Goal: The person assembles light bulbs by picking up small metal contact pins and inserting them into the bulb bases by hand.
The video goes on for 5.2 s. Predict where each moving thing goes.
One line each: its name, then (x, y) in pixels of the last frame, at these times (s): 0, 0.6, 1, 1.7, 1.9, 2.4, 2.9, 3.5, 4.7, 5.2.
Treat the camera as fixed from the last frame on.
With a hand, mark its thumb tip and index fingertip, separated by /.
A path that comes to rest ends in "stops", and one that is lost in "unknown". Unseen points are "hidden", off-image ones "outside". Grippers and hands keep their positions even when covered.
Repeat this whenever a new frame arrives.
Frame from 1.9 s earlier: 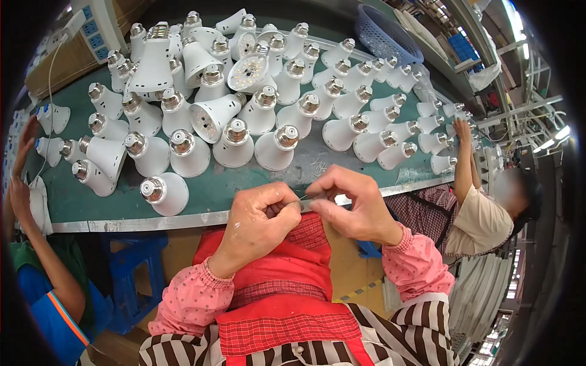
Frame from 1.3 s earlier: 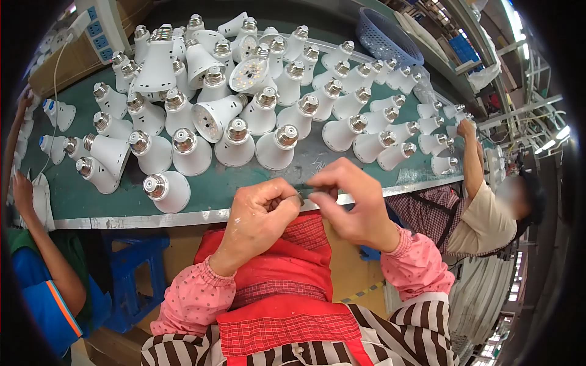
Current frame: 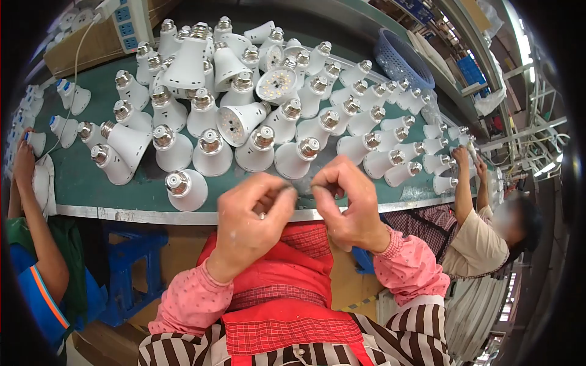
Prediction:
small metal contact pin: (310, 186) (269, 130) hidden hidden hidden hidden hidden hidden hidden hidden
left hand: (287, 197)/(287, 188) (270, 153)/(258, 123) (270, 154)/(258, 127) (272, 153)/(258, 131) (272, 154)/(258, 130) (271, 152)/(259, 132) (273, 155)/(262, 133) (259, 170)/(249, 139) (314, 202)/(320, 196) (312, 214)/(306, 220)
right hand: (316, 190)/(319, 186) (280, 135)/(280, 128) (278, 146)/(274, 131) (280, 144)/(274, 130) (276, 136)/(275, 128) (262, 131)/(270, 132) (300, 130)/(303, 119) (341, 178)/(339, 174) (338, 206)/(340, 197) (328, 212)/(330, 206)

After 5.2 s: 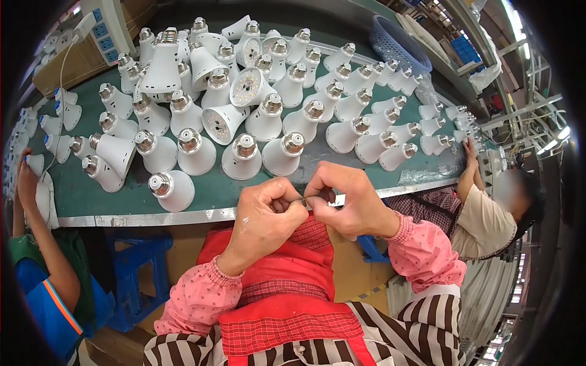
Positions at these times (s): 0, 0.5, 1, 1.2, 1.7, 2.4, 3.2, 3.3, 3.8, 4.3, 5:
small metal contact pin: (303, 199) (304, 204) (304, 198) (304, 201) (297, 204) (293, 206) (324, 101) (324, 101) hidden hidden hidden
left hand: (299, 205)/(293, 211) (297, 209)/(294, 213) (297, 205)/(294, 210) (296, 204)/(297, 209) (293, 210)/(292, 217) (290, 214)/(287, 219) (316, 123)/(309, 95) (317, 123)/(310, 97) (316, 120)/(311, 99) (316, 118)/(309, 104) (317, 119)/(309, 105)
right hand: (315, 201)/(316, 195) (312, 211)/(315, 201) (317, 199)/(315, 191) (311, 201)/(307, 193) (308, 205)/(310, 202) (305, 211)/(305, 205) (329, 104)/(333, 98) (329, 105)/(332, 97) (327, 110)/(329, 98) (327, 106)/(329, 98) (329, 104)/(329, 98)

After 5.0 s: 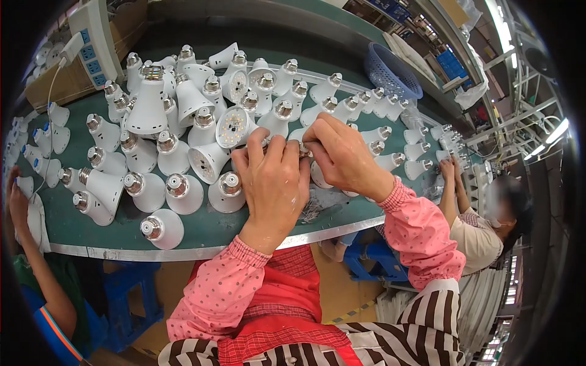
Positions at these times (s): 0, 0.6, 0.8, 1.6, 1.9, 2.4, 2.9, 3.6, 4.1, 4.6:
small metal contact pin: hidden hidden hidden hidden hidden hidden hidden hidden (291, 238) (290, 252)
left hand: (302, 162)/(294, 148) (302, 161)/(296, 143) (302, 160)/(296, 144) (301, 161)/(295, 143) (302, 162)/(296, 143) (304, 162)/(295, 144) (297, 173)/(303, 147) (288, 232)/(290, 231) (288, 243)/(281, 248) (277, 245)/(273, 249)
right hand: (314, 147)/(314, 141) (303, 140)/(307, 141) (302, 140)/(306, 141) (305, 142)/(308, 142) (306, 143)/(308, 142) (331, 161)/(330, 156) (308, 202)/(305, 194) (312, 234)/(315, 228) (300, 239)/(303, 234) (306, 256)/(305, 250)

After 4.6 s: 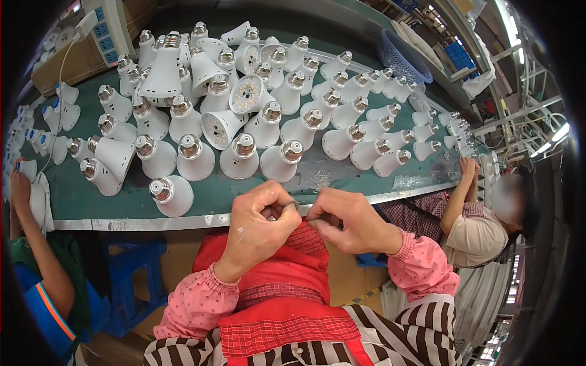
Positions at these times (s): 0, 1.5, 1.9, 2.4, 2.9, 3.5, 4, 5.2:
white light bulb with metal base: (171, 195) (171, 195) (171, 195) (171, 195) (230, 203) (253, 200) (252, 201) (253, 195)
small metal contact pin: (303, 217) (300, 211) (295, 211) (275, 196) (260, 189) (251, 188) hidden hidden
left hand: (290, 209)/(285, 213) (294, 217)/(295, 223) (290, 217)/(288, 223) (209, 220)/(201, 208) (235, 212)/(214, 184) (249, 207)/(238, 180) (252, 208)/(236, 182) (258, 198)/(245, 173)
right hand: (318, 222)/(318, 215) (305, 217)/(307, 208) (308, 213)/(308, 207) (280, 198)/(280, 196) (264, 188)/(266, 185) (260, 192)/(259, 184) (259, 191)/(263, 180) (322, 184)/(324, 180)

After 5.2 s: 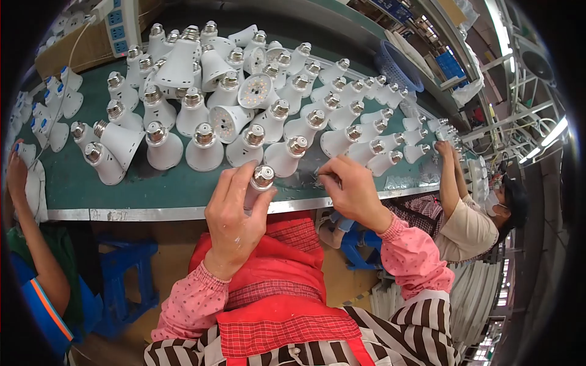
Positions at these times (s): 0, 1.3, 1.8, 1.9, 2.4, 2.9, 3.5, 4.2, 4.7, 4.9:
small metal contact pin: hidden (320, 184) (321, 193) (322, 198) (321, 204) (313, 201) (310, 204) (300, 205) (263, 118) (254, 119)
left hand: (264, 189)/(255, 163) (316, 192)/(315, 191) (318, 199)/(315, 202) (318, 204)/(314, 207) (317, 211)/(314, 215) (309, 210)/(306, 212) (311, 211)/(310, 215) (300, 215)/(300, 217) (240, 153)/(236, 123) (211, 150)/(198, 120)
right hand: (323, 178)/(324, 175) (329, 188)/(331, 181) (330, 195)/(332, 188) (329, 198)/(331, 192) (330, 207)/(331, 201) (323, 210)/(326, 204) (315, 206)/(316, 202) (307, 208)/(309, 202) (272, 122)/(270, 115) (262, 126)/(262, 117)

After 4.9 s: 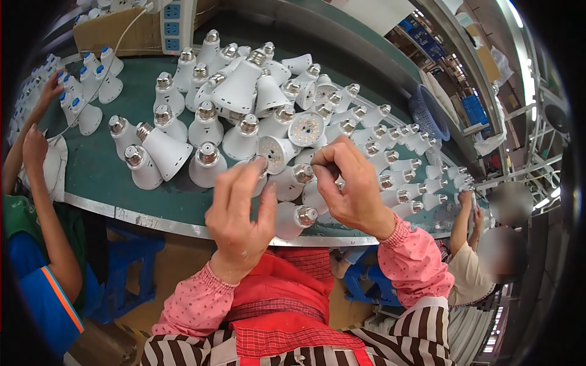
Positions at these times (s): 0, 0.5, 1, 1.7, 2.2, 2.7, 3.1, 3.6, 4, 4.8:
left hand: (265, 185)/(261, 157) (260, 180)/(251, 151) (262, 180)/(251, 152) (262, 176)/(252, 153) (261, 187)/(245, 155) (286, 187)/(295, 170) (300, 182)/(301, 162) (297, 182)/(300, 161) (299, 181)/(301, 163) (310, 221)/(299, 165)
right hand: (317, 172)/(320, 165) (269, 165)/(270, 154) (271, 168)/(269, 156) (252, 158)/(262, 157) (338, 162)/(335, 155) (317, 165)/(318, 161) (307, 164)/(314, 163) (309, 167)/(313, 166) (308, 162)/(315, 166) (324, 209)/(340, 186)

